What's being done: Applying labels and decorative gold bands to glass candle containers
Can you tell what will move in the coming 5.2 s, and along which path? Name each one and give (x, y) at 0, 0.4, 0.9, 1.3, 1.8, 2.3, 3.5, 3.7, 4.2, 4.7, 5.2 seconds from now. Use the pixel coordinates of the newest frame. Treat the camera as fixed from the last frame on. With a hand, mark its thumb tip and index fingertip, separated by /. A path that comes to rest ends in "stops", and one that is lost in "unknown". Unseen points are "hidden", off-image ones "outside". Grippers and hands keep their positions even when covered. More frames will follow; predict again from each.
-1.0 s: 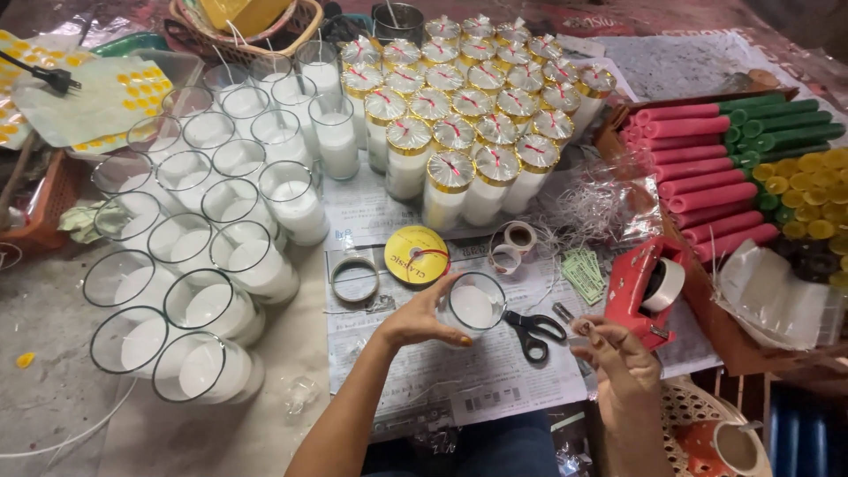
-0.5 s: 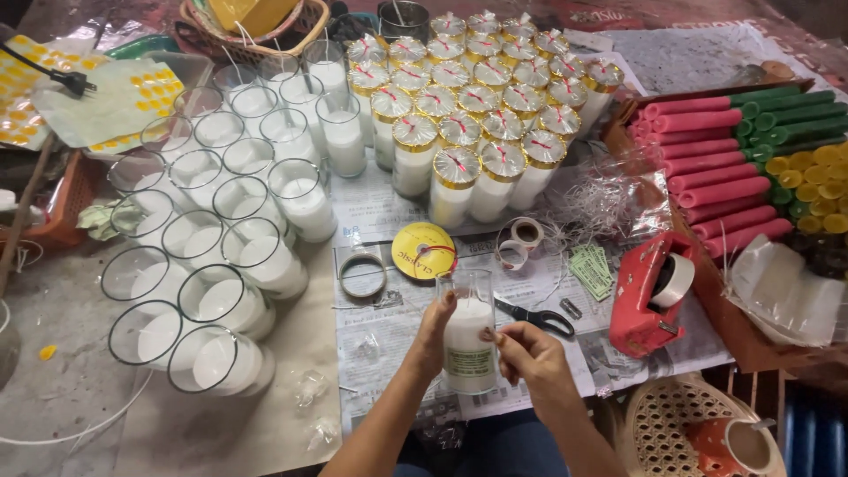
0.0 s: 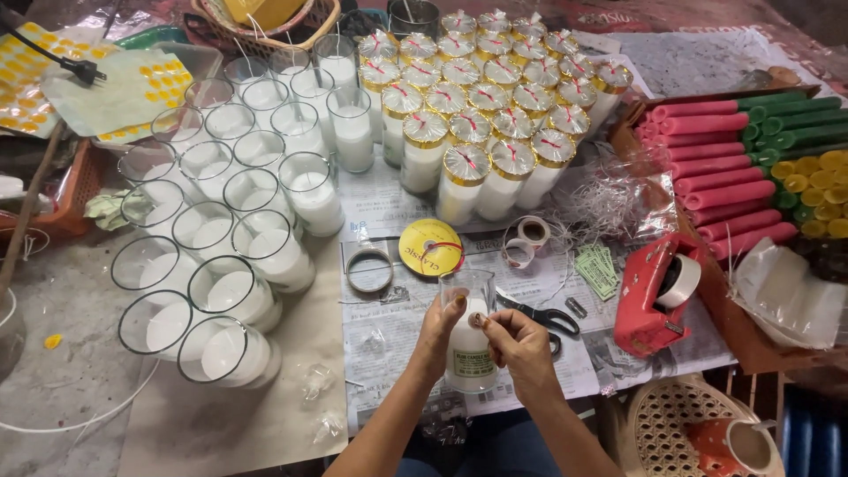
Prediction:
glass jar with white candle: (469, 333) (471, 332) (477, 312) (486, 302) (484, 297) stops
roll of gold tape: (368, 272) (368, 272) (368, 272) (368, 272) (390, 284) (440, 364) (468, 367) (463, 361) (454, 360) (460, 367) (469, 363)
left hand: (463, 301)/(471, 292) (467, 301)/(472, 295) (483, 317)/(481, 282) (459, 332)/(454, 279) (390, 307)/(389, 299) (416, 370)/(426, 363) (465, 382)/(467, 380) (467, 383)/(468, 378) (466, 377)/(460, 382) (471, 379)/(469, 381) (476, 379)/(478, 380)
right hand: (479, 321)/(483, 330) (477, 321)/(484, 333) (475, 330)/(500, 286) (468, 334)/(506, 279) (467, 329)/(504, 271) (492, 356)/(480, 348) (504, 363)/(491, 356) (495, 366)/(485, 354) (486, 365)/(484, 362) (491, 370)/(483, 358) (498, 353)/(496, 355)

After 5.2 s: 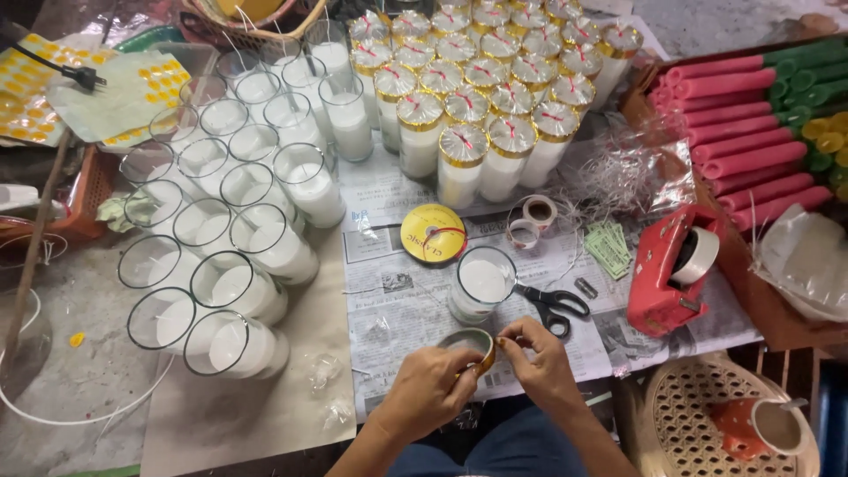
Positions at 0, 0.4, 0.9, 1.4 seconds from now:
roll of gold tape: (468, 351) (416, 305) (395, 281) (398, 280)
left hand: (478, 367)/(480, 367) (454, 321)/(421, 335) (430, 303)/(406, 315) (433, 299)/(410, 312)
right hand: (503, 339)/(501, 341) (521, 316)/(519, 319) (532, 313)/(530, 314) (535, 313)/(532, 314)

